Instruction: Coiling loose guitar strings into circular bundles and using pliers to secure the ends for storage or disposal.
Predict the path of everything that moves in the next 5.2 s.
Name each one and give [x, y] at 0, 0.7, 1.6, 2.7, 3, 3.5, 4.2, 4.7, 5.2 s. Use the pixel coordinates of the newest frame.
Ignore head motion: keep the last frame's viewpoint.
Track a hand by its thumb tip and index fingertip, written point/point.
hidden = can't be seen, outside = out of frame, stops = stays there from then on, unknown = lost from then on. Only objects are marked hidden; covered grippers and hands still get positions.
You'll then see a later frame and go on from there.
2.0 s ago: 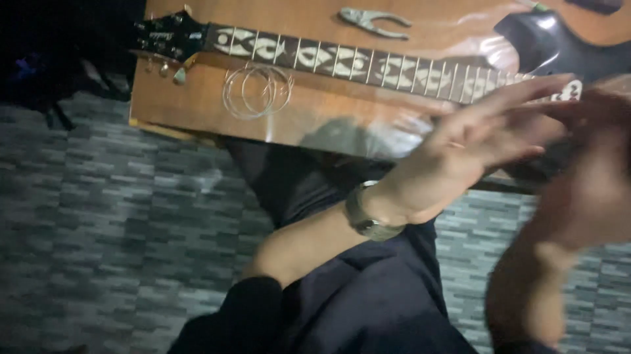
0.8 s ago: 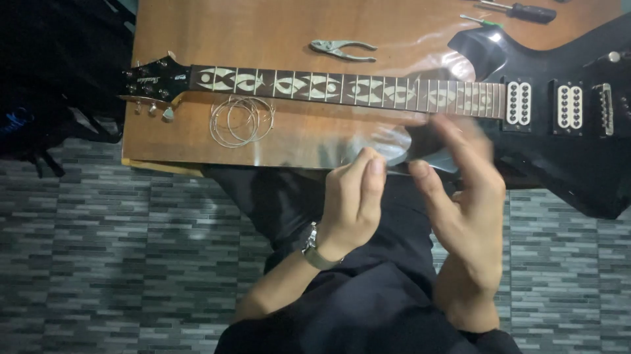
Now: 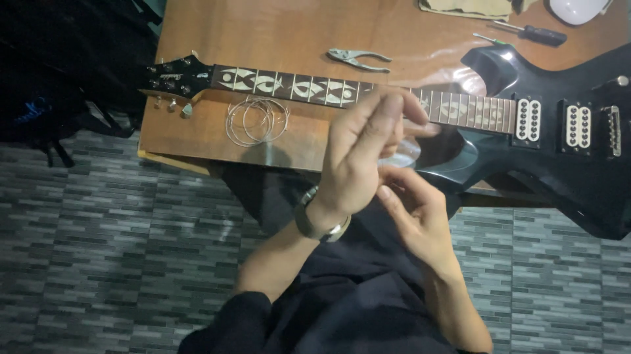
thin metal guitar string: [389, 157] [413, 154] [411, 139] [403, 176] [393, 192] [396, 193] [386, 183] [395, 197] [393, 206]
left hand: [394, 106]/[423, 117] [385, 155]/[410, 159] [406, 142]/[411, 141] [399, 183]/[389, 184] [381, 183]/[364, 191] [382, 188]/[357, 198] [377, 183]/[363, 193] [375, 194]/[374, 170] [388, 203]/[381, 205]
right hand: [381, 187]/[375, 181] [422, 145]/[406, 123] [421, 157]/[410, 148] [391, 190]/[398, 196] [396, 195]/[404, 201] [401, 186]/[406, 191] [390, 188]/[387, 193] [406, 197]/[404, 198] [396, 200]/[399, 211]

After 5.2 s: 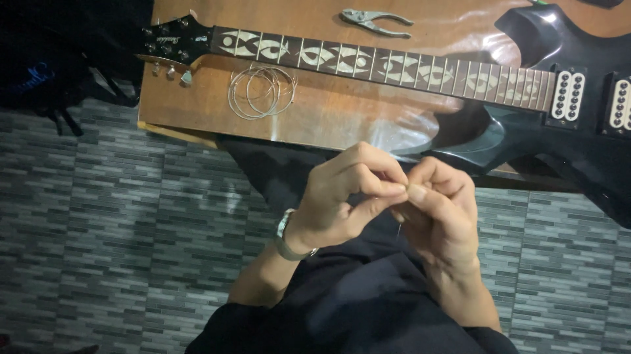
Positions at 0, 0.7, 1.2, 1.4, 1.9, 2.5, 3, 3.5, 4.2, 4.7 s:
thin metal guitar string: [406, 195] [389, 167] [356, 163] [342, 154] [374, 138] [365, 157] [383, 160] [407, 175] [418, 191] [421, 193]
left hand: [401, 192]/[393, 194] [389, 175]/[398, 155] [308, 126]/[321, 136] [243, 98]/[243, 90] [353, 118]/[370, 135] [310, 110]/[329, 113] [328, 161]/[295, 137] [403, 166]/[398, 167] [407, 192]/[404, 170] [411, 196]/[407, 193]
right hand: [410, 187]/[412, 199] [399, 167]/[398, 176] [376, 172]/[368, 173] [416, 160]/[412, 161] [429, 127]/[432, 124] [388, 161]/[382, 148] [419, 165]/[400, 162] [412, 184]/[416, 182] [430, 192]/[439, 199] [432, 201]/[429, 199]

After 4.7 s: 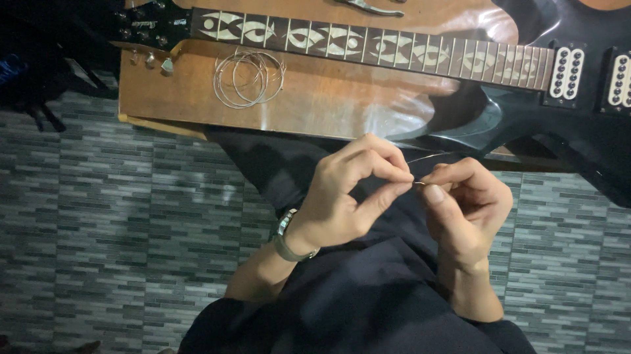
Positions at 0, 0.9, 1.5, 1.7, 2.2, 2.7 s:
thin metal guitar string: [419, 179] [413, 209] [420, 187] [418, 193] [402, 183] [419, 195]
left hand: [409, 183]/[404, 180] [404, 194]/[399, 196] [411, 186]/[400, 191] [410, 186]/[398, 192] [394, 178]/[385, 186] [411, 189]/[416, 183]
right hand: [430, 187]/[427, 185] [423, 194]/[427, 196] [426, 187]/[433, 191] [425, 192]/[427, 193] [405, 182]/[412, 185] [428, 190]/[426, 191]

